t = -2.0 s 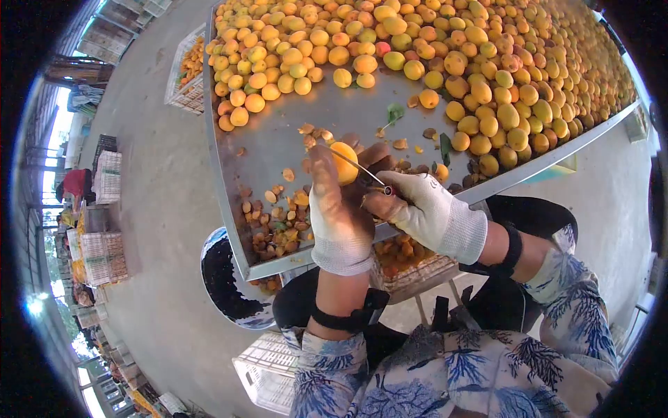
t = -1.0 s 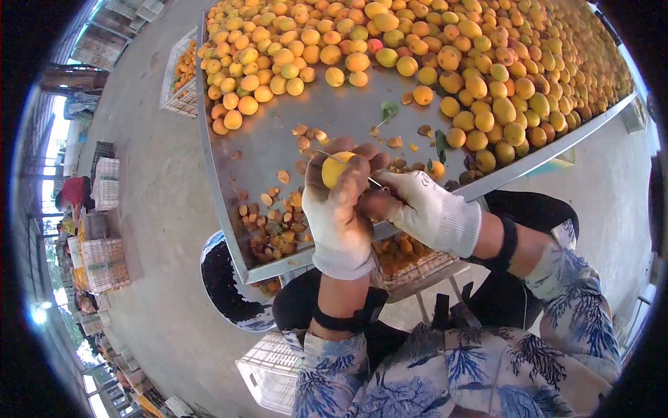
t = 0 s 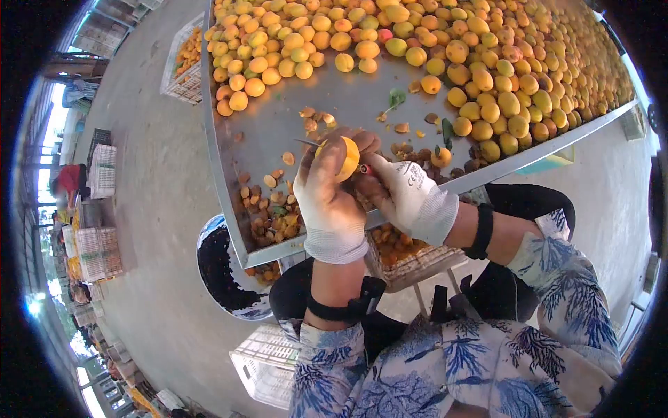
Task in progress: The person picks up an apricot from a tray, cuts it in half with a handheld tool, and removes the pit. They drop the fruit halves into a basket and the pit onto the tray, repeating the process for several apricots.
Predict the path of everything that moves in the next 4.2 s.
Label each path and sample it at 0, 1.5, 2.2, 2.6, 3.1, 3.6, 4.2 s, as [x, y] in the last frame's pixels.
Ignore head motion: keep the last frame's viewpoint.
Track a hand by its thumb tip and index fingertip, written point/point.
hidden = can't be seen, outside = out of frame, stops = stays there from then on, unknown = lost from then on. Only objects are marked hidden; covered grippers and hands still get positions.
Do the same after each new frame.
curved knife with red handle: [362, 168] [418, 97] [454, 125] [396, 172] [432, 80] [411, 90] [498, 81]
orange apricot: [340, 158] [404, 154] [376, 167] [381, 163] [387, 157] [390, 143] [368, 142]
left hand: [329, 150]/[345, 133] [412, 192]/[398, 116] [389, 186]/[375, 117] [417, 190]/[391, 114] [397, 170]/[380, 113] [393, 150]/[384, 116] [376, 151]/[354, 116]
right hand: [362, 183]/[361, 161] [412, 137]/[410, 138] [445, 182]/[440, 158] [423, 175]/[407, 159] [429, 98]/[435, 89] [402, 122]/[402, 131] [463, 54]/[432, 77]

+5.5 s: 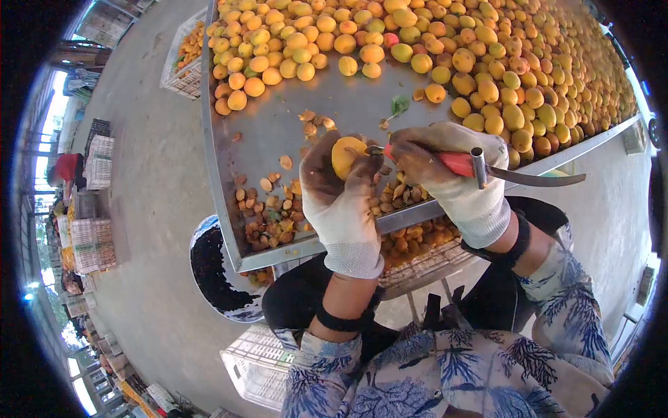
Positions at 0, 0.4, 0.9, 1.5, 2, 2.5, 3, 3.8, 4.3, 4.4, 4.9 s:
curved knife with red handle: [477, 167] [471, 166] [463, 135] [467, 98] [463, 105] [457, 86] [447, 138] [452, 89] [477, 71] [487, 72] [466, 140]
orange apricot: [350, 157] [346, 159] [354, 165] [395, 166] hidden hidden hidden [377, 162] [398, 175] [434, 205] hidden
left hand: [364, 162]/[337, 136] [363, 167]/[333, 138] [370, 172]/[342, 144] [410, 158]/[399, 141] [422, 171]/[406, 152] [396, 159]/[398, 153] [408, 169]/[406, 157] [382, 164]/[375, 141] [418, 189]/[404, 149] [433, 217]/[435, 170] [442, 205]/[439, 169]
right hand: [400, 155]/[403, 144] [392, 152]/[393, 142] [393, 144]/[394, 145] [446, 77]/[439, 98] [418, 100]/[422, 133] [423, 71]/[430, 110] [414, 136]/[395, 127] [410, 105]/[414, 118] [447, 85]/[446, 93] [460, 89]/[460, 92] [468, 153]/[465, 127]

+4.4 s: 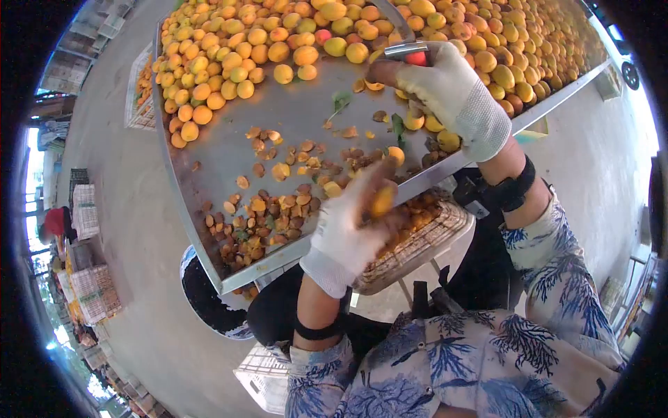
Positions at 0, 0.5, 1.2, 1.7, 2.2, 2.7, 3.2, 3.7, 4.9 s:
curved knife with red handle: [407, 48] [414, 122] [373, 145] [371, 169] [370, 118] [357, 159] [357, 159] [352, 171] [349, 147]
orange apricot: [395, 156] [395, 156] [367, 165] [359, 184] [344, 162] [303, 165] [306, 172] [305, 178] [269, 184]
left hand: [382, 212]/[376, 164] [387, 199]/[380, 162] [359, 182]/[344, 152] [341, 194]/[345, 161] [358, 187]/[332, 139] [316, 180]/[287, 148] [317, 185]/[291, 153] [313, 189]/[292, 163] [263, 190]/[259, 168]
right hand: [378, 75]/[384, 76] [418, 135]/[411, 109] [379, 180]/[369, 148] [370, 200]/[368, 170] [357, 154]/[361, 153] [367, 164]/[364, 153] [374, 170]/[373, 152] [363, 187]/[369, 167] [335, 184]/[340, 173]

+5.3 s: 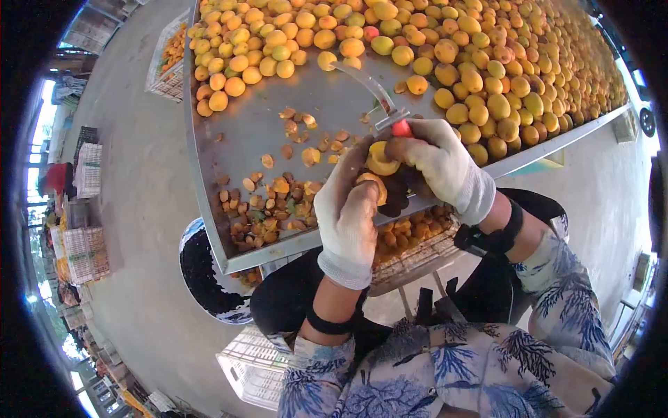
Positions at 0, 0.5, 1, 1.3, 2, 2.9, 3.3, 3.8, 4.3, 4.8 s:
curved knife with red handle: [392, 118] [448, 86] [400, 128] [493, 98] [460, 116] [428, 141] [420, 136] [418, 132] [379, 183] [429, 68]
orange apricot: [377, 172] [383, 161] [386, 179] [352, 159] [342, 165] [376, 167] [364, 159] [365, 166] hidden hidden
left hand: [369, 183]/[371, 148] [372, 180]/[366, 148] [374, 175]/[373, 151] [348, 164]/[345, 142] [350, 173]/[333, 155] [370, 171]/[367, 154] [359, 157]/[357, 145] [359, 168]/[357, 156] [370, 179]/[364, 169] [423, 211]/[427, 184]
right hand: [393, 147]/[387, 150] [424, 100]/[409, 110] [382, 152]/[385, 142] [449, 86]/[422, 93] [407, 115]/[402, 114] [423, 105]/[418, 126] [425, 106]/[409, 124] [391, 143]/[385, 124] [387, 182]/[382, 161] [423, 75]/[425, 61]

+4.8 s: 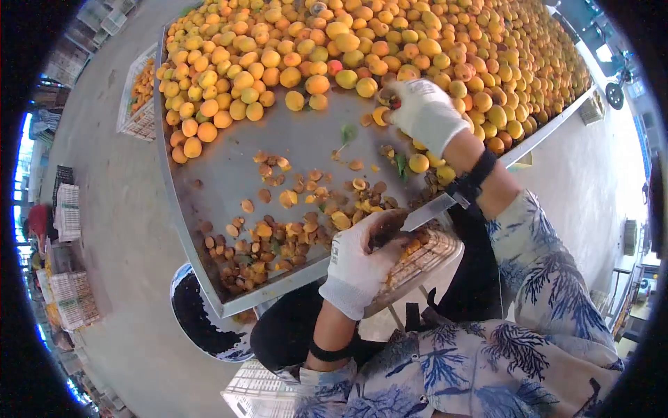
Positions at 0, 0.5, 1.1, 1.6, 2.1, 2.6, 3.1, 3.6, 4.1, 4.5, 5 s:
curved knife with red handle: [394, 101] [370, 147] [381, 185] [372, 202] [369, 199] [352, 204] [328, 222] [356, 225] [389, 186] [377, 166] [398, 174]
orange apricot: [382, 116] [351, 178] [336, 198] [329, 201] [323, 194] [322, 200] [307, 213] [331, 203] [363, 193] [365, 202] [375, 215]
left hand: [400, 242]/[401, 216] [363, 216]/[330, 174] [362, 210]/[330, 185] [350, 209]/[322, 190] [326, 205]/[315, 190] [318, 210]/[309, 198] [308, 214]/[308, 209] [330, 218]/[333, 206] [371, 205]/[369, 194] [385, 225]/[390, 214] [396, 233]/[379, 202]
right hand: [388, 109]/[389, 94] [356, 177]/[361, 173] [387, 202]/[386, 195] [382, 221]/[378, 207] [374, 217]/[372, 205] [354, 225]/[350, 207] [344, 240]/[331, 212] [366, 249]/[352, 246] [393, 210]/[379, 179] [373, 182]/[364, 179] [385, 210]/[376, 193]

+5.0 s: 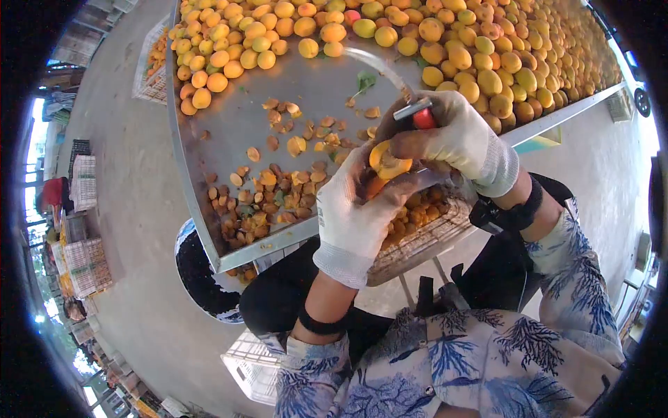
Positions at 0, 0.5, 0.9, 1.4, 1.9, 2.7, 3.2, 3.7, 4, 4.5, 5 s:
curved knife with red handle: [413, 108] [405, 120] [505, 56] [469, 74] [446, 84] [431, 71] [427, 70] [450, 103] [443, 96] [403, 123] [403, 141]
orange apricot: [387, 161] [392, 164] [393, 157] [383, 160] [382, 166] [378, 163] [370, 158] hidden hidden hidden hidden
yellow-green apricot: hidden hidden hidden hidden hidden hidden hidden [440, 115] [420, 113] [364, 139] [344, 144]
left hand: [410, 179]/[391, 142] [413, 180]/[396, 159] [401, 165]/[398, 144] [404, 183]/[401, 163] [405, 191]/[402, 175] [395, 167]/[389, 152] [374, 149]/[376, 145] [422, 194]/[427, 173] [393, 163]/[391, 135] [364, 160]/[349, 124] [339, 161]/[337, 121]
right hand: [396, 147]/[388, 130] [397, 151]/[399, 134] [471, 29]/[475, 100] [420, 62]/[412, 116] [413, 79]/[395, 112] [419, 40]/[415, 87] [418, 34]/[405, 39] [449, 108]/[451, 99] [432, 134]/[417, 106] [382, 152]/[370, 122] [399, 158]/[391, 137]

